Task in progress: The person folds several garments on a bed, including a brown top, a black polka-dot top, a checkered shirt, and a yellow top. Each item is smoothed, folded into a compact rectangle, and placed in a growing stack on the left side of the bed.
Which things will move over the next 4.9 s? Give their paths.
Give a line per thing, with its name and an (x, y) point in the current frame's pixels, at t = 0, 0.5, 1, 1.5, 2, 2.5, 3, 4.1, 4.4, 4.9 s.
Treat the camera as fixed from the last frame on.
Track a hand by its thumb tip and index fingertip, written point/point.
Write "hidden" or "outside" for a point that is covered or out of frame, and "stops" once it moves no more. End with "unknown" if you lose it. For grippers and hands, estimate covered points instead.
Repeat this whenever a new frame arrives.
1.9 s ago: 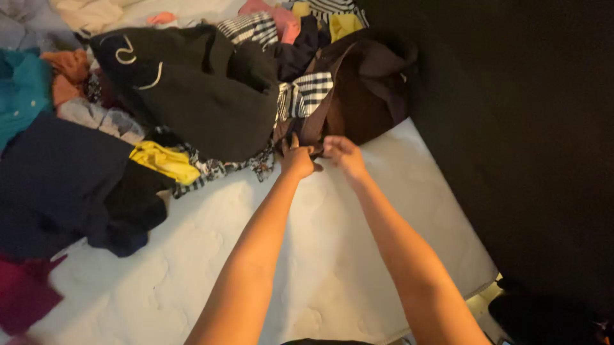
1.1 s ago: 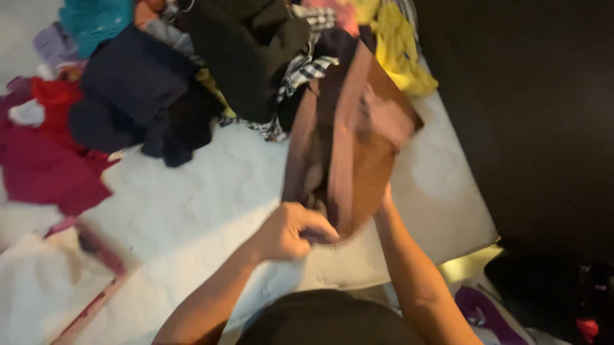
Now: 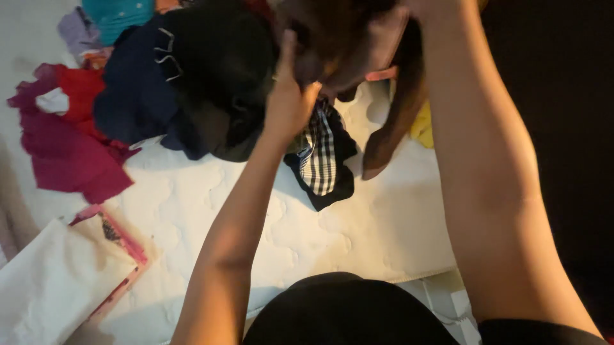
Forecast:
brown top with mauve trim: (350, 48) (323, 146) stops
black polka-dot mesh top: (328, 187) (328, 187) (314, 212) (376, 114) (367, 205) (276, 205) (243, 232) (226, 242) (244, 234) (222, 233)
black hoodie with white drawstrings: (211, 77) (211, 77) (211, 77) (215, 107) (244, 146) stops
left hand: (314, 90)/(289, 42) (310, 211)/(315, 197) (289, 235)/(280, 232) (292, 110)/(285, 92) (328, 218)/(324, 186) (190, 209)/(185, 194) (247, 278)/(255, 273) (185, 234)/(176, 227) (198, 281)/(185, 284) (143, 241)/(132, 237)

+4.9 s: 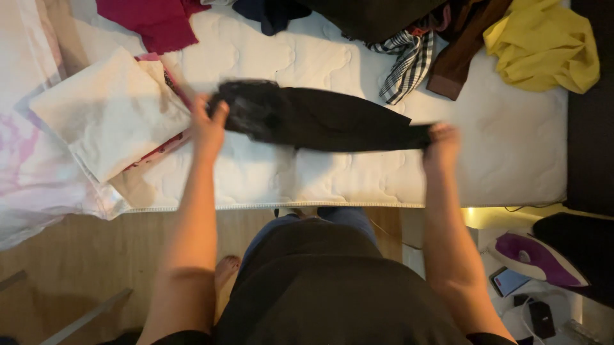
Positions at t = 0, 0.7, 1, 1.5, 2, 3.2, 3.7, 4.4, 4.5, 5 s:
black polka-dot mesh top: (317, 120) (342, 140) (343, 141) (358, 86) (331, 113) (315, 140) (395, 102) (389, 83) (421, 62) outside
left hand: (225, 105)/(213, 98) (259, 190)/(254, 190) (261, 190)/(260, 189) (169, 51)/(171, 41) (238, 151)/(240, 150) (280, 206)/(266, 206) (351, 114)/(333, 118) (440, 52)/(423, 50) (465, 10)/(443, 12) outside
right hand: (441, 129)/(440, 132) (426, 195)/(429, 196) (413, 196)/(411, 202) (553, 100)/(557, 88) (434, 165)/(435, 163) (404, 209)/(404, 211) (541, 146)/(536, 150) (483, 61)/(485, 63) (506, 32)/(508, 36) outside

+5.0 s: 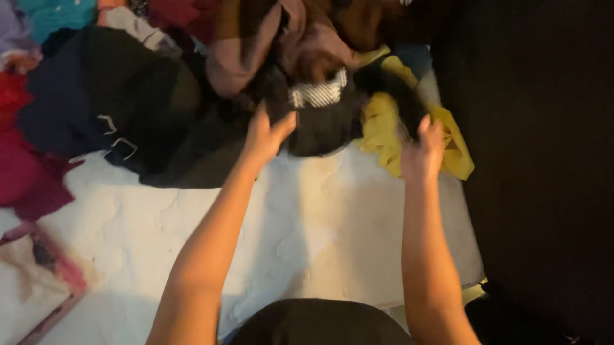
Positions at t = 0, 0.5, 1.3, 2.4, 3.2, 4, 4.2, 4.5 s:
black polka-dot mesh top: (326, 120) (283, 230) (76, 321) (217, 279) (201, 259) (203, 254) (202, 255) (199, 264)
left hand: (291, 118)/(270, 101) (162, 264)/(171, 255) outside outside (109, 329)/(90, 335) outside outside (96, 298)/(83, 292)
right hand: (425, 121)/(424, 117) (428, 190)/(428, 188) (317, 266)/(315, 243) (324, 310)/(325, 316) (302, 265)/(308, 261) (305, 273)/(310, 274) (307, 268)/(314, 264) (290, 238)/(293, 232)

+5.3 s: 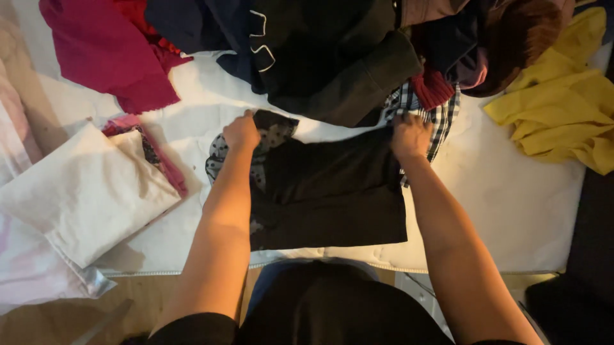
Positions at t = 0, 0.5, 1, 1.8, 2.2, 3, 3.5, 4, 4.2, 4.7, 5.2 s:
black polka-dot mesh top: (312, 187) (314, 181) (311, 187) (293, 213) (289, 207) (249, 211) (260, 205) (259, 210) (266, 220) (275, 214) (100, 215)
left hand: (258, 131)/(248, 115) (250, 139)/(243, 130) (241, 222)/(247, 220) (284, 238)/(287, 232) (259, 239)/(261, 233) (245, 235)/(254, 224) (238, 240)/(228, 232) (217, 241)/(209, 223) (226, 245)/(230, 225) (251, 243)/(252, 227) (86, 281)/(75, 254)
right hand: (396, 135)/(394, 123) (411, 157)/(409, 149) (406, 208)/(403, 202) (369, 219)/(378, 200) (333, 223)/(341, 211) (262, 233)/(277, 205) (253, 266)/(245, 233) (281, 220)/(276, 206) (290, 217)/(289, 212) (288, 226)/(291, 218) (113, 230)/(109, 200)

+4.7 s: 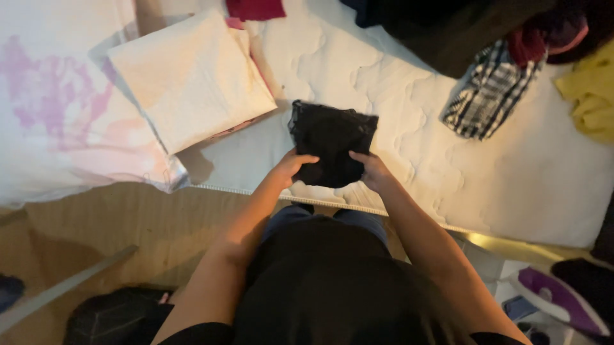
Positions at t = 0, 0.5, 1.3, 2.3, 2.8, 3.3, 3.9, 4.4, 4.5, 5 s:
black polka-dot mesh top: (332, 144) (184, 94) (142, 94) stops
black and white checkered shirt: (489, 94) (489, 94) (489, 94) (489, 94) (463, 134) (603, 193) (453, 132) (322, 129) (315, 133) (341, 113)
black hoodie with white drawstrings: (451, 31) (451, 31) (451, 31) (451, 31) (451, 31) (451, 31) (451, 31) (451, 31) (451, 31) outside
left hand: (314, 159)/(314, 148) (175, 144)/(164, 119) (272, 143)/(274, 118) (430, 192)/(447, 174) (481, 178)/(480, 172) outside (380, 174)/(385, 107) (326, 90)/(340, 65) (338, 99)/(341, 68) (342, 11)/(333, 21)
right hand: (351, 152)/(350, 148) (214, 97)/(211, 69) (300, 134)/(307, 125) (474, 196)/(469, 190) (470, 191)/(491, 165) outside (428, 185)/(430, 152) (382, 145)/(394, 117) (391, 120)/(408, 103) (418, 31)/(425, 32)

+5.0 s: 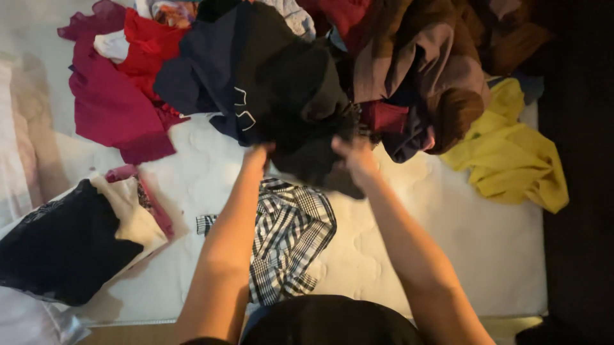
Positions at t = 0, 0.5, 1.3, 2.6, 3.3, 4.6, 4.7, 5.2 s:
black and white checkered shirt: (286, 235) (286, 235) (277, 221) (277, 202) (283, 209) (303, 158) (301, 160) (313, 182)
black hoodie with white drawstrings: (297, 105) (316, 97) stops
left hand: (274, 138)/(270, 144) (316, 113)/(320, 94) (223, 234)/(215, 221) (231, 235)/(233, 231) (150, 134)/(151, 113) (236, 208)/(220, 193) (236, 211)/(223, 196) (247, 244)/(249, 232)
right hand: (339, 143)/(347, 140) (357, 132)/(355, 122) (334, 208)/(330, 201) (355, 228)/(358, 232) (470, 150)/(470, 142) (355, 220)/(360, 220) (355, 220)/(361, 219) (380, 243)/(385, 243)

